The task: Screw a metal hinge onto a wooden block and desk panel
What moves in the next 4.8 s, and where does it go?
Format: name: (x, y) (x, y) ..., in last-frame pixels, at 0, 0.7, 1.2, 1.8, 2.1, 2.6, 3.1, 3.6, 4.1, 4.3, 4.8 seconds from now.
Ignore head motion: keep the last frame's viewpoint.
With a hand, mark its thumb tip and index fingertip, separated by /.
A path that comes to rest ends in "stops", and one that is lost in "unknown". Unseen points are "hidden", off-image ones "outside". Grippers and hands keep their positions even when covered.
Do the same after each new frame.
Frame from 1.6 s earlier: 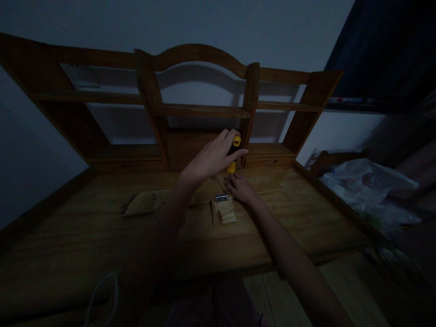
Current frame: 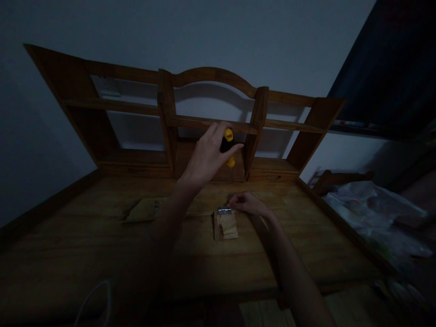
yellow and black screwdriver: (230, 153) (243, 160) (253, 195) (248, 196) stops
left hand: (240, 146)/(236, 130) (237, 166)/(253, 156) (259, 207)/(271, 180) (230, 207)/(232, 206) stops
right hand: (228, 208)/(230, 207) (238, 182)/(231, 186) (244, 180)/(237, 183) (245, 180)/(241, 182) stops

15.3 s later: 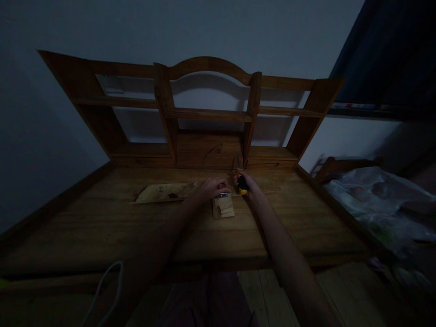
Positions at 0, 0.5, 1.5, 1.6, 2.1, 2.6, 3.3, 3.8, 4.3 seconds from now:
long thin wooden plank: (192, 191) (192, 191) (192, 191) (206, 190) stops
left hand: (230, 191)/(227, 189) (228, 185)/(226, 186) (207, 175)/(210, 174) (210, 175)/(211, 173) (208, 178)/(206, 182) (217, 178)/(213, 184) (212, 179)/(210, 180) unknown

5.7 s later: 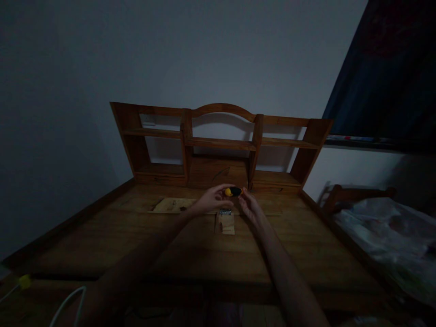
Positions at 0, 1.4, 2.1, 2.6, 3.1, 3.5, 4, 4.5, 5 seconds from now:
yellow and black screwdriver: (236, 192) (200, 184) (202, 185) (201, 184) (201, 184) (203, 185) (216, 179) (227, 182) (223, 181)
left hand: (233, 205)/(235, 187) (199, 177)/(196, 172) (202, 179)/(199, 171) (200, 178)/(198, 170) (200, 178)/(198, 169) (202, 179)/(201, 170) (220, 176)/(218, 167) (233, 182)/(238, 168) (232, 176)/(233, 168)
right hand: (241, 189)/(241, 190) (228, 203)/(225, 202) stops

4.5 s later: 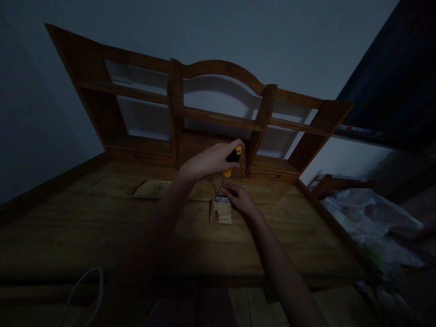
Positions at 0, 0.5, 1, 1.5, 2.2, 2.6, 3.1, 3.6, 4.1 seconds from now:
left hand: (237, 168)/(245, 151) (237, 160)/(238, 151) (235, 155)/(233, 148) (234, 153)/(234, 144) (237, 156)/(237, 146) (231, 154)/(237, 146) (237, 156)/(239, 149) (236, 161)/(241, 149) (241, 161)/(238, 151)
right hand: (225, 192)/(222, 187) (224, 192)/(221, 187) (224, 193)/(222, 187) (226, 195)/(222, 187) (225, 193)/(222, 188) (225, 193)/(222, 188) (230, 185)/(225, 184) stops

